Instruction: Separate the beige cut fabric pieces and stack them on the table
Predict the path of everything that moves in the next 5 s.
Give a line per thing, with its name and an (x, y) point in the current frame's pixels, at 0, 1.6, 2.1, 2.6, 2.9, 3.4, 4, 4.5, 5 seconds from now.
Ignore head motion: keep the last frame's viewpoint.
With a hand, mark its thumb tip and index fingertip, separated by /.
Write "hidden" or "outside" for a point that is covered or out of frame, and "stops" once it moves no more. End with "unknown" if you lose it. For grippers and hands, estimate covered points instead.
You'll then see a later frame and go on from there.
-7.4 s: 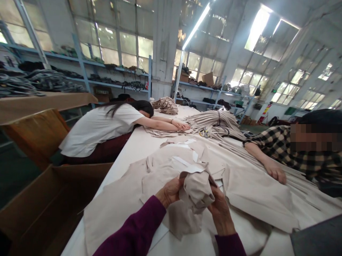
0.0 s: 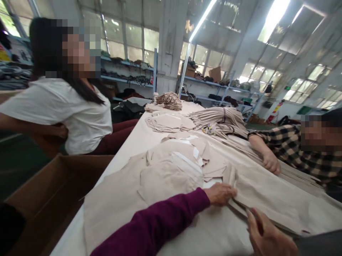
beige fabric pocket piece: (167, 179) (202, 185) (201, 181) (197, 174) (199, 162) (204, 164) (212, 166) (206, 166) (206, 168)
left hand: (225, 196)/(227, 194) (199, 179)/(202, 177) (192, 174)/(196, 169) (186, 168)/(185, 167) (189, 167)/(191, 162) (200, 159)/(200, 160) (210, 173)/(214, 174) (197, 160)/(199, 158) (193, 159)/(196, 159)
right hand: (250, 221)/(247, 214) (209, 191)/(202, 180) unknown

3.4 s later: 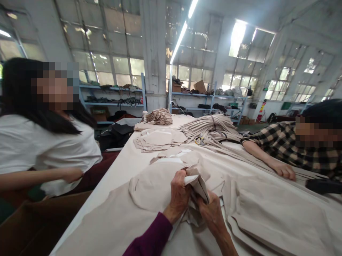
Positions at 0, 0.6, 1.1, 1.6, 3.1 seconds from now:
beige fabric pocket piece: (197, 185) (206, 185) (200, 187) (198, 191) (201, 183)
left hand: (191, 180)/(190, 181) (205, 196)/(209, 196) (188, 181)/(191, 179) (183, 182)/(186, 180) (193, 185)/(191, 189)
right hand: (200, 196)/(196, 195) (216, 193)/(214, 182) (206, 193)/(205, 187) (207, 197)/(203, 185) (203, 186)/(204, 183)

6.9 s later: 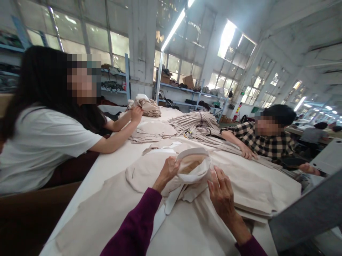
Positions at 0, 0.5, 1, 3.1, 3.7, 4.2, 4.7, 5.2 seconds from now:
beige fabric pocket piece: (192, 171) (195, 176) (195, 183) (200, 179) (198, 177) (207, 144) (223, 163) (239, 181)
left hand: (182, 159)/(180, 169) (183, 163)/(180, 165) (183, 166)/(173, 170) (178, 159)/(176, 163) (185, 164)/(187, 166) (162, 149)/(164, 153) (178, 165)/(179, 168) (161, 166)/(162, 164)
right hand: (211, 183)/(210, 171) (200, 175)/(191, 166) (199, 169)/(193, 169) (219, 185)/(217, 184) (217, 183)/(215, 183) (227, 144)/(226, 145) unknown

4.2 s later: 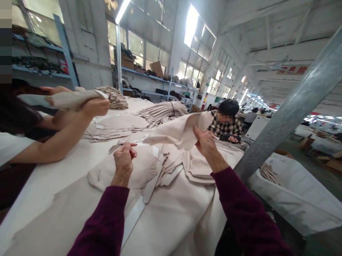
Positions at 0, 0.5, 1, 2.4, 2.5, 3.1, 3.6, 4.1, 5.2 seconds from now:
beige fabric pocket piece: (179, 132) (194, 145) (207, 158) stops
beige fabric pocket piece: (110, 173) (110, 173) (110, 173) (146, 188) (146, 190) (136, 181) (146, 183) (158, 186) (168, 190)
left hand: (132, 142)/(136, 145) (153, 155)/(155, 157) (134, 160)/(135, 157) (115, 175)/(121, 174) (115, 176)/(121, 174) (157, 165)/(164, 170) unknown

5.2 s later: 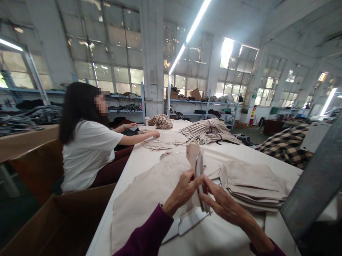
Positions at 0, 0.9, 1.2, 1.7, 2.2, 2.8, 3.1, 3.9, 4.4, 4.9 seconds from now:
beige fabric pocket piece: (197, 174) (202, 182) (205, 183) (203, 185) (203, 183) (203, 182) (202, 182) (204, 190) (203, 181) (205, 185)
left hand: (204, 176)/(205, 182) (204, 172)/(210, 187) (207, 176)/(212, 188) (208, 185)/(207, 187) (208, 186)/(210, 190) (204, 179)/(200, 175) (204, 182)/(199, 177) (211, 190)/(208, 186) (188, 177)/(190, 179) (198, 178)/(200, 174)
right hand: (202, 193)/(197, 181) (200, 189)/(205, 195) (205, 195)/(205, 193) (210, 191)/(203, 184) (208, 176)/(210, 184) (214, 174)/(206, 173) (213, 175)/(202, 177) (212, 179)/(209, 187) (217, 183)/(214, 185) (215, 183)/(212, 180)

